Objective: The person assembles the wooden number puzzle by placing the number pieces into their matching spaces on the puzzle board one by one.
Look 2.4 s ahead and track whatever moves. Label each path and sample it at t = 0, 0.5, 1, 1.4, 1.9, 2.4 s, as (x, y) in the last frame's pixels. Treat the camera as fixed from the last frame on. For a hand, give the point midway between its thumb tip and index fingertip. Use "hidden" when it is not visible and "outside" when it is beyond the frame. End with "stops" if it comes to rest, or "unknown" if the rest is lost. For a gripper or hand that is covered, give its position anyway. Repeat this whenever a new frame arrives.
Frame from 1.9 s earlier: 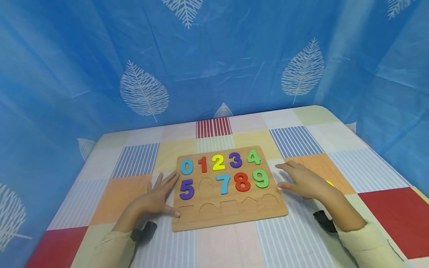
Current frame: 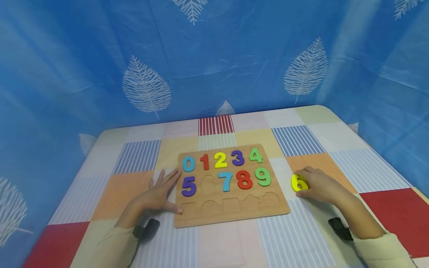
yellow number 6 piece: (299, 183) (273, 171) (228, 172) (209, 178) (206, 186) (208, 184)
right hand: (297, 185) (273, 173) (227, 173) (209, 179) (205, 189) (207, 188)

